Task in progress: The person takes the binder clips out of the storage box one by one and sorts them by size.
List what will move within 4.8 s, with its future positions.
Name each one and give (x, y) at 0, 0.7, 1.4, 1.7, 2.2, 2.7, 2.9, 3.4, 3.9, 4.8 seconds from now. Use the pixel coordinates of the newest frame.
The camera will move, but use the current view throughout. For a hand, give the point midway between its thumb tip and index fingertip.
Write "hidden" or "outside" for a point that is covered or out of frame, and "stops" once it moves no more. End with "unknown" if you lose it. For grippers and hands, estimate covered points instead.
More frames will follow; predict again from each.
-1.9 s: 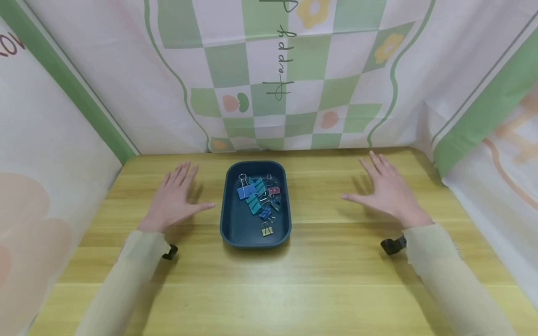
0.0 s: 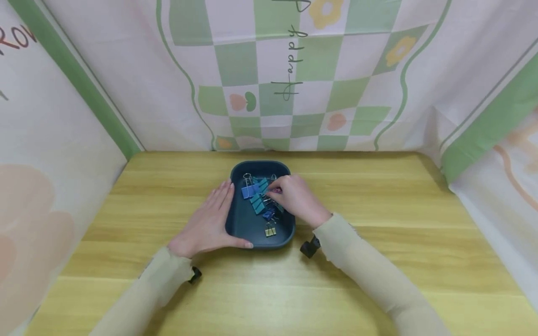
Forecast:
large teal binder clip: (258, 203) (259, 218) (258, 219) (257, 215) (272, 186) (306, 159) (306, 158) (305, 168) stops
right hand: (277, 192) (265, 200) (273, 219) (272, 217) (288, 188) (321, 162) (322, 160) (320, 168) (317, 169) (299, 154)

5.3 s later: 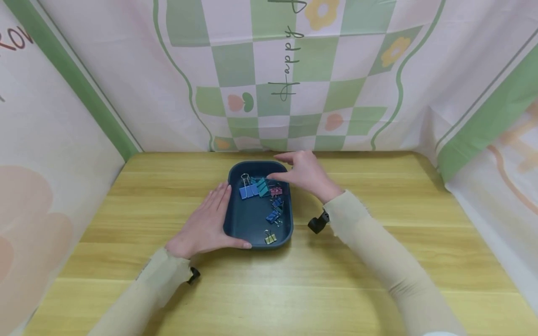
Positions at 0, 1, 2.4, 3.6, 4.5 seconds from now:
large teal binder clip: (261, 188) (261, 187) (257, 204) (257, 202) (269, 176)
right hand: (282, 167) (280, 175) (273, 201) (271, 205) (283, 179)

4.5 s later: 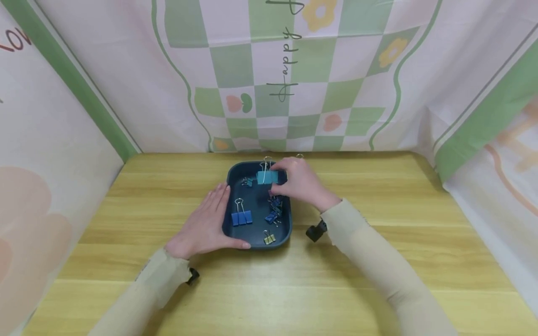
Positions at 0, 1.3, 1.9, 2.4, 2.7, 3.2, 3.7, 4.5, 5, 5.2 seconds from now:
large teal binder clip: (267, 176) (327, 172) (324, 170) stops
right hand: (282, 179) (342, 175) (338, 172) (339, 167) (333, 165) (308, 171) (279, 190) (257, 214) (258, 219) (260, 223)

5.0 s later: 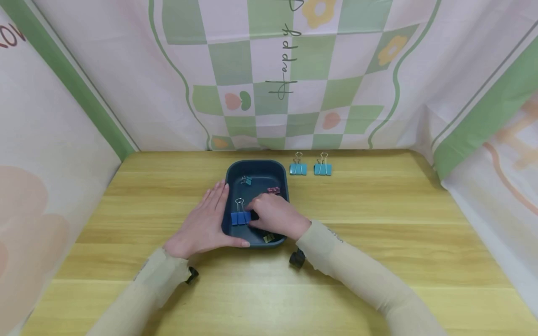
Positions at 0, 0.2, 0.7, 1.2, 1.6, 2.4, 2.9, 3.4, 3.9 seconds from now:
large blue binder clip: (240, 217) (242, 219) (245, 220) (243, 214) (242, 208) (291, 177) (334, 156) (355, 158) (352, 170)
right hand: (257, 218) (260, 222) (263, 225) (258, 218) (259, 212) (307, 182) (350, 162) (371, 162) (367, 173)

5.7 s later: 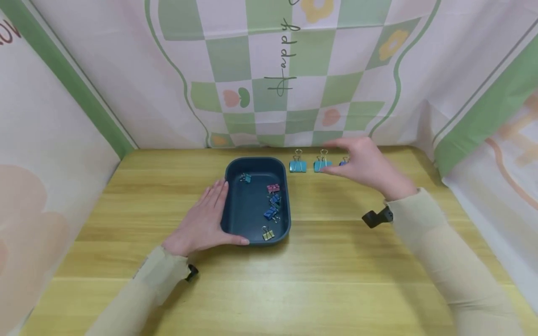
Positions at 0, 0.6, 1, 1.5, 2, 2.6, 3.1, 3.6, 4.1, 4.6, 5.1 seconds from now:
small blue binder clip: (271, 212) (271, 212) (271, 212) (266, 214) (254, 216) (250, 216) (251, 219) (252, 219) (252, 213) (266, 187) (292, 164)
right hand: (333, 159) (291, 196) (282, 211) (278, 213) (261, 209) (260, 208) (262, 218) (264, 220) (264, 215) (278, 189) (305, 166)

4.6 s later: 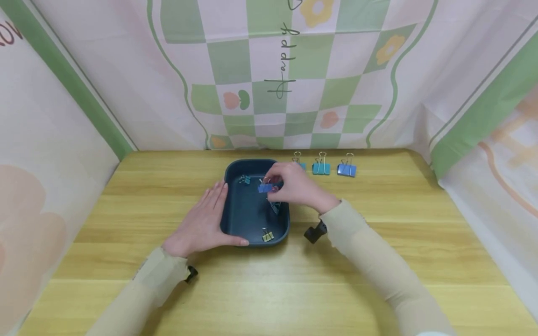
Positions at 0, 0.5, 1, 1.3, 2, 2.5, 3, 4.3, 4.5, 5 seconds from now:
small blue binder clip: (266, 188) (292, 165) (304, 170) (303, 184) (300, 190) (299, 191) (299, 191) hidden hidden hidden
right hand: (277, 190) (304, 167) (318, 172) (316, 185) (311, 190) (308, 177) (299, 172) (284, 211) (285, 210) (283, 206)

